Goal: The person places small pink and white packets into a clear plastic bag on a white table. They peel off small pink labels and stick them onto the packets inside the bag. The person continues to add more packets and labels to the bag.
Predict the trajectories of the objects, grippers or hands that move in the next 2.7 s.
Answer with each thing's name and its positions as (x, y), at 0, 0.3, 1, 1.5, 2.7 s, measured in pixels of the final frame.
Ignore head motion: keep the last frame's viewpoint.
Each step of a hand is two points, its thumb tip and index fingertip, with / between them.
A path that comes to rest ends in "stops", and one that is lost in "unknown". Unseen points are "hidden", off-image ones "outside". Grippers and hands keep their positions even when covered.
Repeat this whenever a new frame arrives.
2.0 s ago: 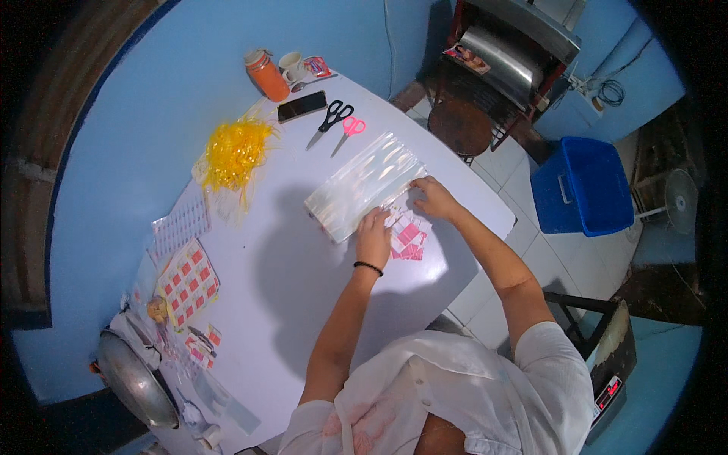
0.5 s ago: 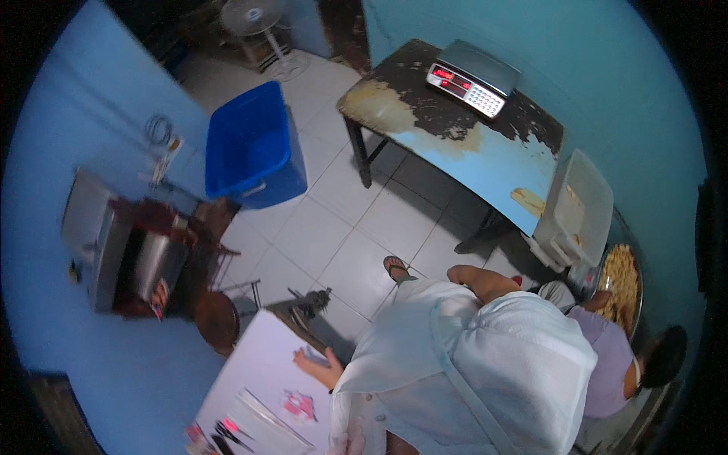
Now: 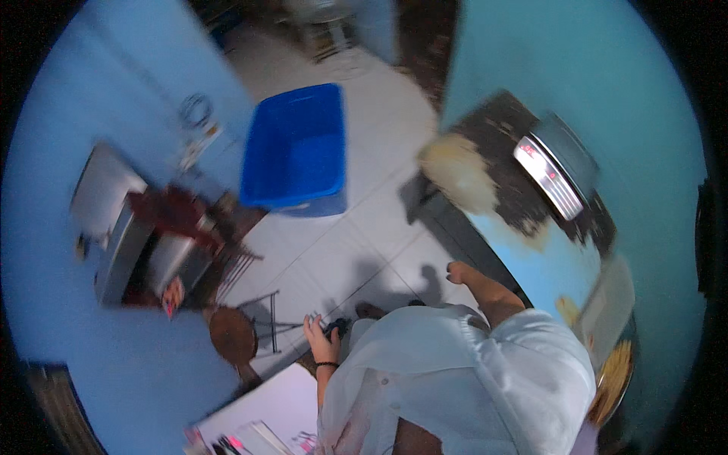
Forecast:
stack of clear plastic bags: (264, 440) (264, 440) (264, 440) (279, 449) (266, 438)
left hand: (334, 331)/(319, 316) (310, 346)/(297, 338) (304, 362)/(295, 381) (290, 387)/(294, 400) (266, 395)/(282, 412)
right hand: (447, 280)/(449, 273) (411, 252)/(413, 245) (239, 335)/(235, 339) (278, 452)/outside (248, 407)/(255, 432)

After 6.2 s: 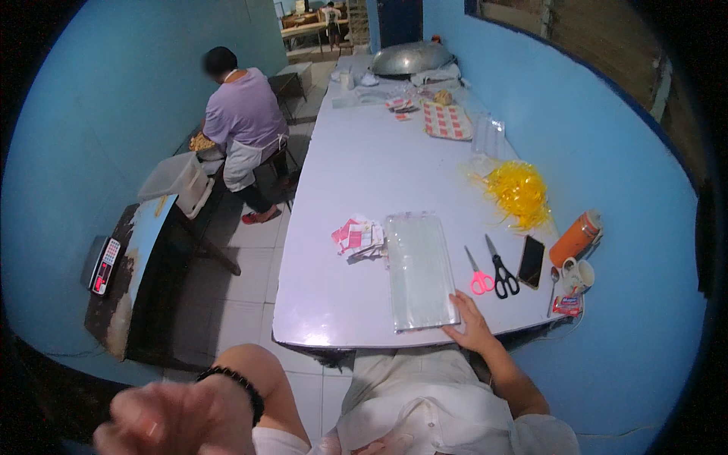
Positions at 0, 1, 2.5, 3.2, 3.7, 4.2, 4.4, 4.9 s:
stack of clear plastic bags: (421, 271) (418, 275) (418, 258) (420, 250) stops
pink-handled scissors: (478, 275) (476, 256) (483, 262) (483, 262) (482, 255) (515, 251) stops
black-handled scissors: (500, 270) (500, 270) (500, 270) (500, 270) (505, 261) (524, 265) stops
pink and white label: hidden hidden hidden (343, 254) (353, 266) (360, 264) (420, 274) (406, 266)
right hand: (445, 328)/(453, 296) (472, 275)/(475, 259) (433, 320)/(441, 280) (444, 300)/(448, 273) (472, 274)/(474, 256) (481, 262)/(487, 246) (433, 287)/(434, 267) (425, 287)/(427, 265)

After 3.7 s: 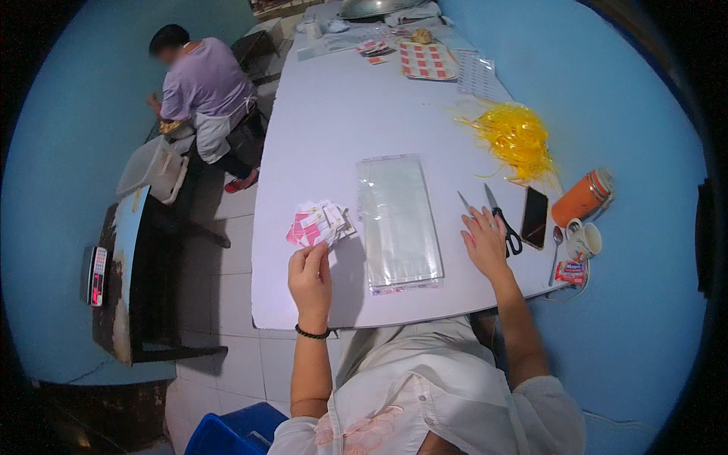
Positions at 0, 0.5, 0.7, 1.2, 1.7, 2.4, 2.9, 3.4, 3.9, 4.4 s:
pink-handled scissors: (474, 215) (513, 212) stops
black-handled scissors: (502, 222) (524, 228) stops
pink and white label: (323, 242) (328, 242) (399, 247) (380, 242) (378, 242) (373, 249) (375, 261) (381, 254) (354, 239) (426, 221)
left hand: (323, 255)/(323, 246) (331, 255)/(330, 246) (387, 269)/(395, 253) (395, 273)/(399, 258) (390, 273)/(395, 256) (390, 279)/(394, 260) (391, 284)/(394, 262) (386, 270)/(386, 261) (361, 260)/(360, 253) (375, 266)/(364, 245)
right hand: (464, 235)/(466, 215) (475, 222)/(480, 203) (416, 261)/(416, 237) (404, 265)/(405, 238) (403, 261)/(404, 238) (399, 262)/(401, 248) (396, 265)/(397, 259) (401, 263)/(400, 258) (437, 228)/(437, 221) (436, 226)/(432, 222)

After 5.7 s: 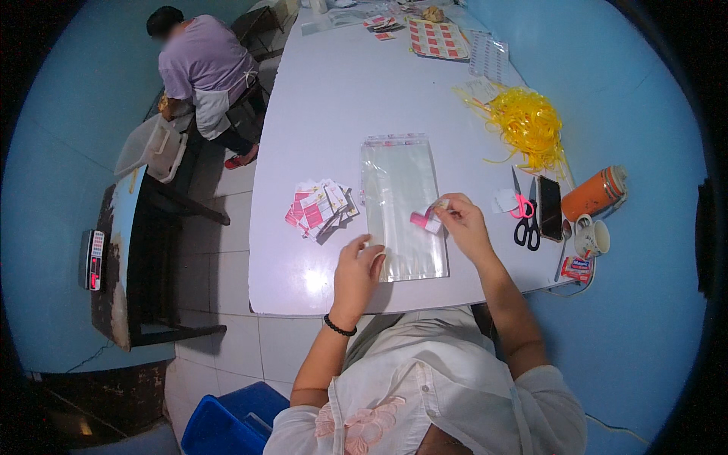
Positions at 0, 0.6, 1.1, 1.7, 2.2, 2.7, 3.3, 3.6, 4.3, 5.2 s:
pink and white label: (429, 218) (405, 232) (405, 230) (402, 208) (398, 190) stops
pink and white label: hidden hidden hidden (335, 201) (316, 207) (331, 224) (380, 226) (380, 225) (379, 234) (346, 227)
left hand: (380, 257)/(379, 245) (402, 268)/(401, 256) (406, 262)/(402, 244) (346, 221)/(340, 211) (326, 219)/(322, 215) (336, 227)/(336, 219) (393, 255)/(393, 240) (396, 257)/(397, 242) (398, 258)/(403, 240) (340, 235)/(342, 229)
right hand: (437, 210)/(436, 212) (408, 226)/(413, 224) (419, 248)/(418, 217) (441, 218)/(435, 213) (433, 167)/(441, 149) (407, 228)/(414, 195) (401, 246)/(401, 222) (402, 248)/(404, 223) (404, 243)/(404, 234) (460, 216)/(457, 209)

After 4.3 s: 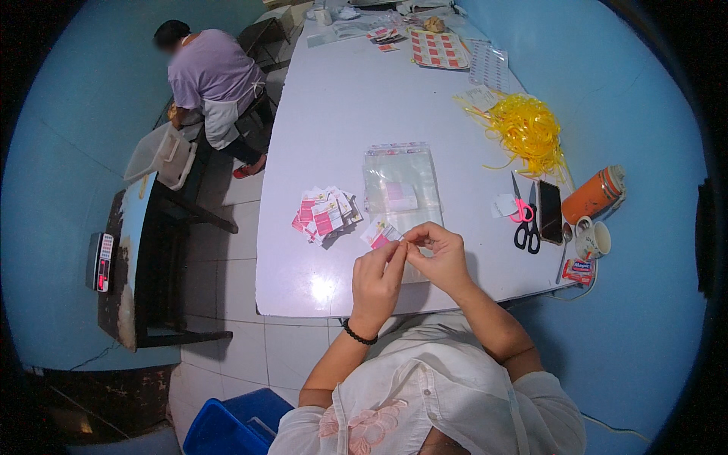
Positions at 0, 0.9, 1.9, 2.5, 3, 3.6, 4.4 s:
pink and white label: (380, 235) (347, 231) (407, 235) (401, 195) stops
pink and white label: hidden hidden hidden hidden (326, 202) (384, 223) (381, 224)
white label backing paper: hidden (477, 201) (486, 216) stops
left hand: (400, 261)/(404, 243) (344, 239)/(346, 233) (404, 266)/(400, 254) (362, 225)/(358, 211) (334, 219)/(332, 212) (396, 253)/(401, 237) (398, 251)/(403, 235)
right hand: (405, 247)/(405, 238) (460, 221)/(457, 214) (417, 245)/(420, 229) (436, 246)/(434, 234) (426, 194)/(430, 173) (406, 243)/(407, 219) (409, 236)/(407, 224)

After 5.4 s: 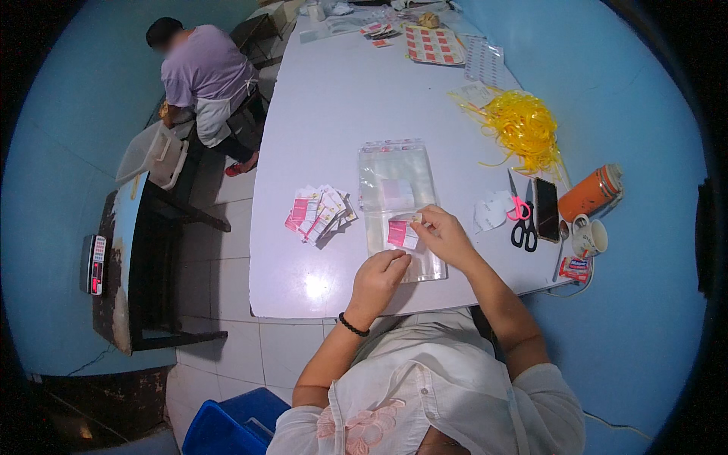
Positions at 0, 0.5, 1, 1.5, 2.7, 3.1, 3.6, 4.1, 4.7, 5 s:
pink and white label: (404, 232) (401, 237) (402, 235) (397, 195) stops
pink and white label: hidden hidden hidden (307, 205) (377, 226) (374, 221) (377, 222) (373, 222) (376, 239) (374, 235)
left hand: (403, 268)/(406, 259) (401, 270)/(398, 262) (402, 255)/(390, 243) (319, 229)/(314, 214) (392, 258)/(393, 241) (390, 255)/(395, 240) (391, 256)/(396, 241) (393, 259)/(396, 239) (394, 266)/(400, 245) (393, 259)/(399, 238)
right hand: (411, 226)/(418, 227) (410, 239)/(415, 230) (433, 266)/(431, 242) (440, 203)/(430, 205) (399, 248)/(399, 224) (402, 245)/(403, 224) (402, 245)/(405, 226) (403, 241)/(406, 226) (402, 246)/(403, 241) (402, 240)/(402, 236)

